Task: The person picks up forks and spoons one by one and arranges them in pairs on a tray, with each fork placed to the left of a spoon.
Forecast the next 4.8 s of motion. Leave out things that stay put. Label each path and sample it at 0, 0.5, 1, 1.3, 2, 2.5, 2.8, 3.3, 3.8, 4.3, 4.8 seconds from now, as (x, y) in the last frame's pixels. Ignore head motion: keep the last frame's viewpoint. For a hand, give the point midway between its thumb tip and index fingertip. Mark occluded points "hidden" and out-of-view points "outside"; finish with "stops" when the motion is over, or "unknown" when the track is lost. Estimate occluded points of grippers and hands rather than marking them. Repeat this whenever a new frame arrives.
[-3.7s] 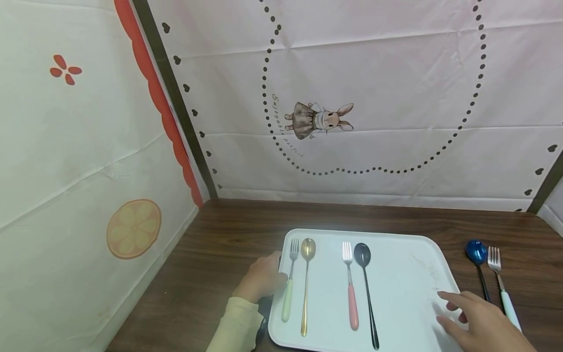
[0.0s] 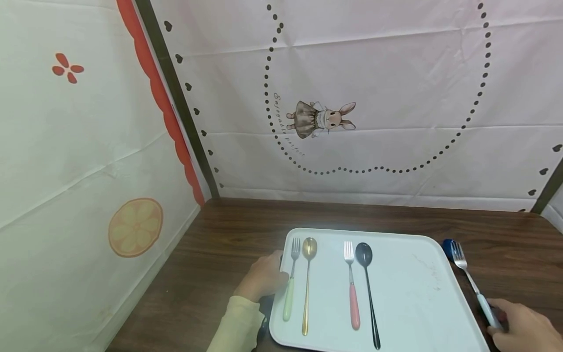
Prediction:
fork with light blue handle: hidden (466, 290) (461, 290) (459, 290) (448, 291) (440, 290) (436, 290) (431, 292) (424, 293) stops

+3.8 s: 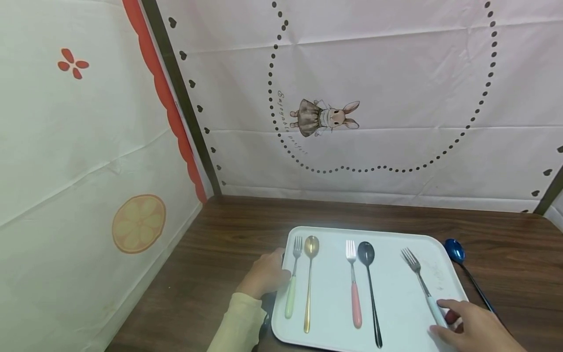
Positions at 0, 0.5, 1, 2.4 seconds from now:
right hand: (419, 319) (422, 331) (424, 329) (435, 319)

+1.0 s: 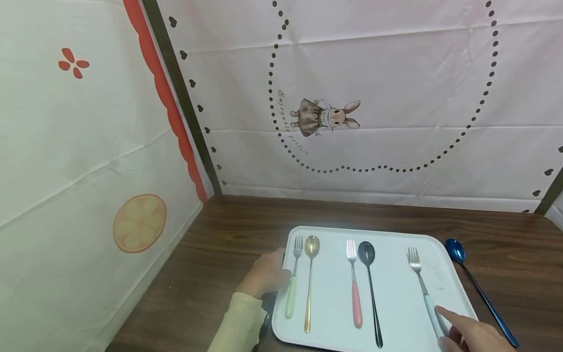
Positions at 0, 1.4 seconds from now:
right hand: (425, 329) (436, 319)

